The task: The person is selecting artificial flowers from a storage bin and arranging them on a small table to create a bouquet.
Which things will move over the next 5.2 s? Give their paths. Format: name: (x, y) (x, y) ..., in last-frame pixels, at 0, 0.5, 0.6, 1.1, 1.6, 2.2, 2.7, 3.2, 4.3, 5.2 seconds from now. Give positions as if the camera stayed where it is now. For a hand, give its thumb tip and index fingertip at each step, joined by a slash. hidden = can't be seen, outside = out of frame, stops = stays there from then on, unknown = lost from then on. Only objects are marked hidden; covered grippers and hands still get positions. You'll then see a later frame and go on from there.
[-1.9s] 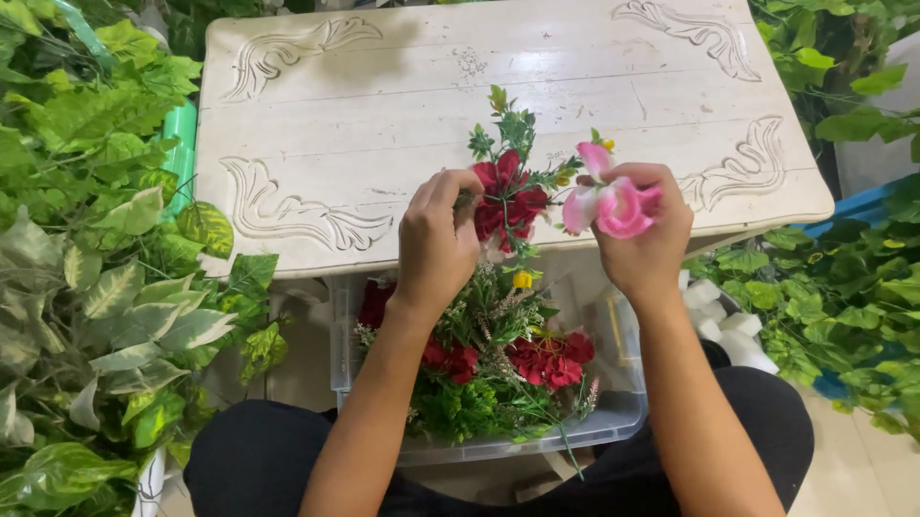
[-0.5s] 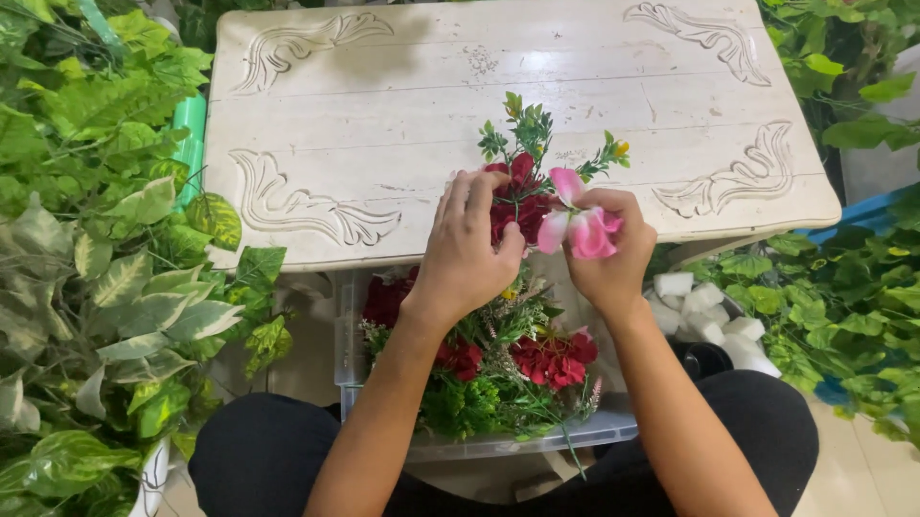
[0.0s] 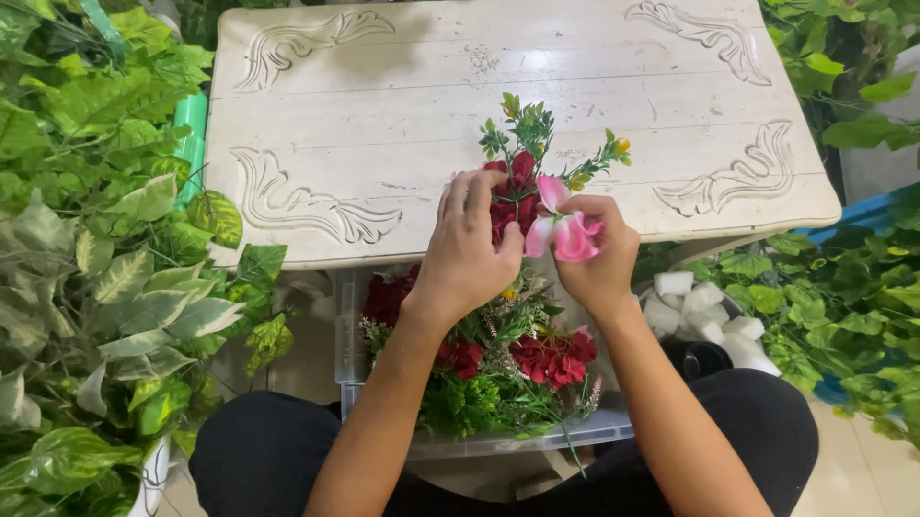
pink artificial rose: (565, 230) (535, 237) (537, 235) (537, 235) (527, 230) (524, 231) (518, 231) (572, 228) (610, 240) (544, 251)
red flower arrangement with yellow-budded sprigs: (517, 194) (523, 192) (523, 189) (521, 188) (522, 184) (524, 187) (520, 192) (521, 199) (542, 210) (538, 204)
left hand: (513, 226)/(507, 179) (510, 221)/(510, 178) (510, 221)/(512, 179) (485, 205)/(505, 181) (494, 202)/(505, 183) (493, 203)/(500, 185) (498, 198)/(497, 181) (497, 205)/(504, 160) (536, 227)/(524, 219) (530, 222)/(525, 236)
right hand: (556, 220)/(561, 213) (533, 223)/(525, 214) (539, 226)/(530, 211) (536, 228)/(531, 215) (529, 226)/(522, 211) (536, 236)/(521, 210) (526, 240)/(521, 215) (564, 227)/(566, 205) (575, 226)/(596, 221) (541, 243)/(538, 230)

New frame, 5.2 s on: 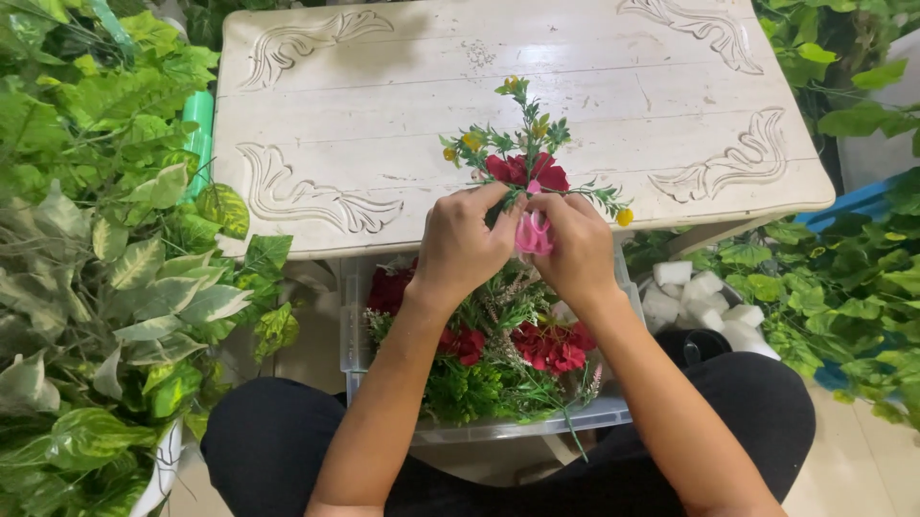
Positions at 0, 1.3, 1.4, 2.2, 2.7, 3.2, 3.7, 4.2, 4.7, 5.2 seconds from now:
pink artificial rose: (535, 230) (542, 219) (540, 220) (615, 227) (615, 233) (609, 255) (619, 263) (607, 250) (534, 285) (565, 272)
red flower arrangement with yellow-budded sprigs: (526, 182) (523, 178) (522, 178) (534, 173) (527, 172) (527, 172) (527, 172) (527, 172) (520, 181) (522, 202)
left hand: (519, 199)/(515, 214) (509, 203)/(515, 208) (511, 202)/(515, 206) (527, 209)/(518, 187) (553, 232)/(557, 239) (543, 235)/(546, 234) (552, 241)/(551, 239) (532, 222)/(539, 212) (498, 216)/(528, 192) (505, 218)/(521, 203)
right hand: (532, 223)/(528, 209) (529, 224)/(539, 203) (528, 223)/(535, 199) (575, 228)/(586, 213) (566, 234)/(584, 225) (555, 236)/(583, 239) (573, 236)/(606, 246) (556, 245)/(576, 234) (555, 288)/(523, 254) (563, 275)/(570, 265)

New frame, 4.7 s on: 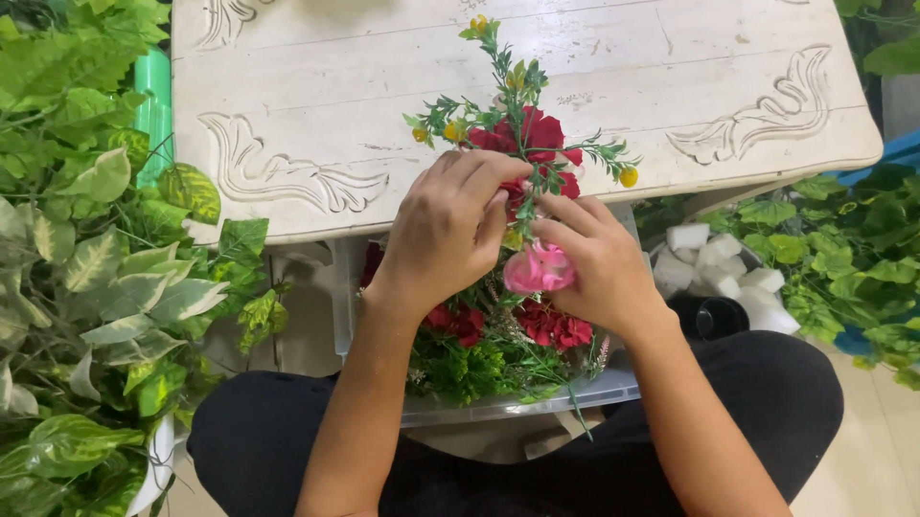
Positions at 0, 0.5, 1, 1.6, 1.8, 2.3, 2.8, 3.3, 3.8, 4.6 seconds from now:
pink artificial rose: (539, 267) (574, 254) (651, 282) (543, 263) (543, 269) (556, 279) (552, 289) (556, 288) (569, 283) (553, 234)
red flower arrangement with yellow-budded sprigs: (523, 155) (525, 178) (513, 169) (522, 164) (526, 170) (528, 173) (535, 178) (536, 177) (533, 176) (530, 169)
left hand: (498, 194)/(533, 167) (506, 196)/(524, 180) (514, 167)/(523, 155) (526, 200)/(504, 180) (505, 195)/(503, 185) (504, 178)/(510, 166) (515, 222)/(518, 225) (502, 212)/(505, 210) (520, 218)/(500, 206) (523, 221)/(509, 200)
right hand: (563, 270)/(527, 234) (572, 258)/(580, 246) (602, 281)/(610, 242) (543, 278)/(532, 230) (536, 272)/(525, 229) (547, 289)/(541, 247) (570, 303)/(543, 257) (565, 302)/(541, 256) (566, 296)/(551, 263) (555, 226)/(571, 226)

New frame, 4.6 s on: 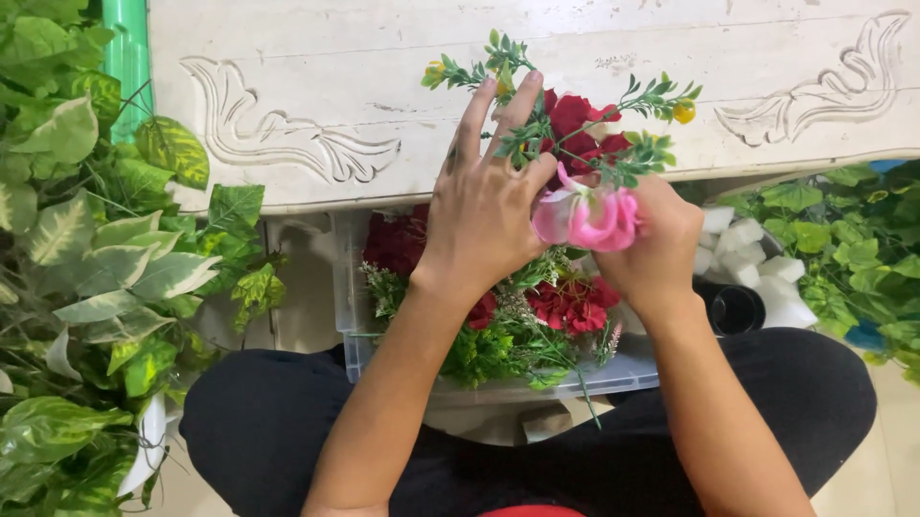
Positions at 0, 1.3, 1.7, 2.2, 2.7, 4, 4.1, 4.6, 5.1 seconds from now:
pink artificial rose: (589, 215) (590, 193) (567, 204) (563, 201) (577, 190) (590, 170) (590, 167) (583, 192) (562, 173)
red flower arrangement with yellow-budded sprigs: (571, 139) (564, 132) (561, 131) (565, 128) (571, 126) (572, 123) (561, 123) (573, 128) (559, 126)
left hand: (554, 199)/(540, 174) (563, 201)/(539, 168) (562, 189)/(526, 181) (570, 194)/(528, 182) (563, 200)/(544, 163) (586, 187)/(583, 174) (594, 199)/(591, 192) (541, 184)/(553, 184) (540, 185)/(537, 150)
right hand: (591, 206)/(611, 209) (583, 185)/(598, 187) (576, 206)/(571, 169) (569, 199)/(565, 155) (588, 213)/(579, 169) (592, 175)/(598, 171) (592, 180)/(603, 166) (604, 186)/(590, 189) (563, 209)/(570, 170)

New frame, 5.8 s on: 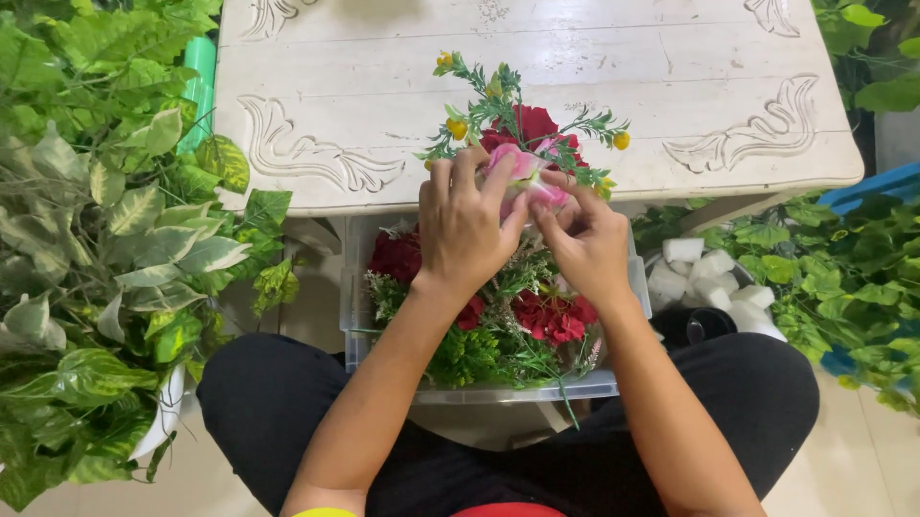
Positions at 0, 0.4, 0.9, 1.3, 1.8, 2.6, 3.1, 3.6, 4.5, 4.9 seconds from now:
pink artificial rose: (523, 178) (522, 178) (497, 167) (487, 162) (483, 152) (481, 131) (478, 120) (485, 125) (502, 140) (501, 140)
red flower arrangement with yellow-budded sprigs: (529, 146) (521, 145) (520, 145) (513, 153) (516, 153) (512, 155) (510, 142) (521, 148) (530, 160) (530, 148)
left hand: (521, 192)/(510, 159) (508, 197)/(495, 184) (494, 186)/(473, 146) (519, 203)/(490, 156) (549, 223)/(509, 148) (488, 184)/(496, 135) (508, 198)/(508, 144) (527, 207)/(527, 165) (509, 216)/(499, 159) (528, 225)/(502, 154)
right hand: (541, 209)/(545, 178) (608, 173)/(607, 178) (553, 191)/(565, 178) (551, 198)/(554, 190) (546, 204)/(543, 183) (518, 207)/(538, 183) (515, 218)/(542, 174) (579, 218)/(592, 158) (520, 233)/(556, 168) (523, 214)/(571, 168)

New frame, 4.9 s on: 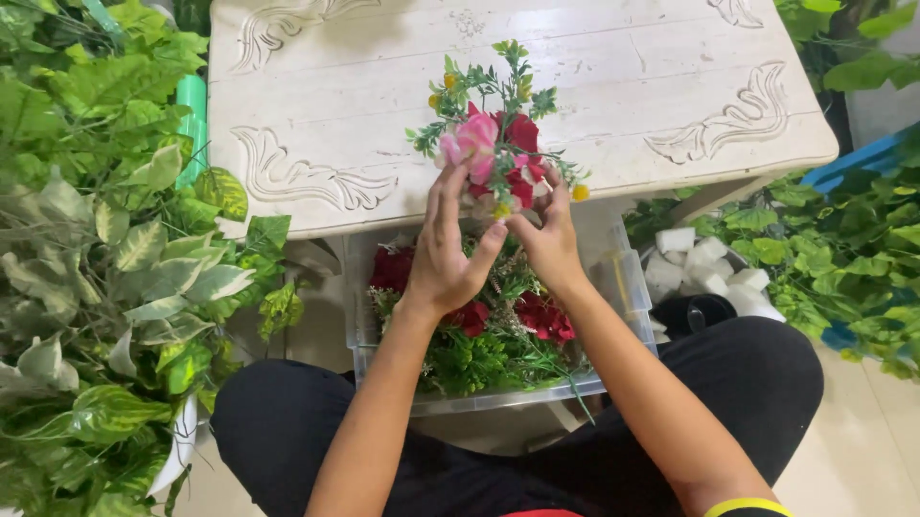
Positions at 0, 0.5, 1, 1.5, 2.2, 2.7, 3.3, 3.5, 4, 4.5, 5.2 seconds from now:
pink artificial rose: (470, 145) (482, 143) (488, 148) (510, 164) (518, 165) (531, 165) (539, 156) (551, 162) (565, 145) (558, 131) (552, 112)
red flower arrangement with yellow-budded sprigs: (500, 151) (504, 143) (506, 142) (516, 148) (517, 147) (525, 145) (523, 144) (530, 149) (531, 149) (529, 148) (541, 139)
left hand: (505, 225)/(473, 159) (518, 223)/(493, 161) (521, 233)/(495, 162) (519, 218)/(483, 152) (528, 235)/(499, 174) (538, 238)/(511, 179) (534, 236)/(490, 172) (510, 215)/(478, 169) (536, 230)/(517, 179) (507, 203)/(482, 159) (543, 214)/(529, 166)
right hand: (501, 215)/(544, 166) (527, 183)/(541, 150) (532, 196)/(548, 155) (582, 200)/(601, 168) (527, 211)/(565, 161) (536, 212)/(578, 155) (533, 207)/(557, 163) (549, 199)/(585, 155) (558, 195)/(568, 152) (554, 194)/(569, 151) (555, 192)/(593, 145)

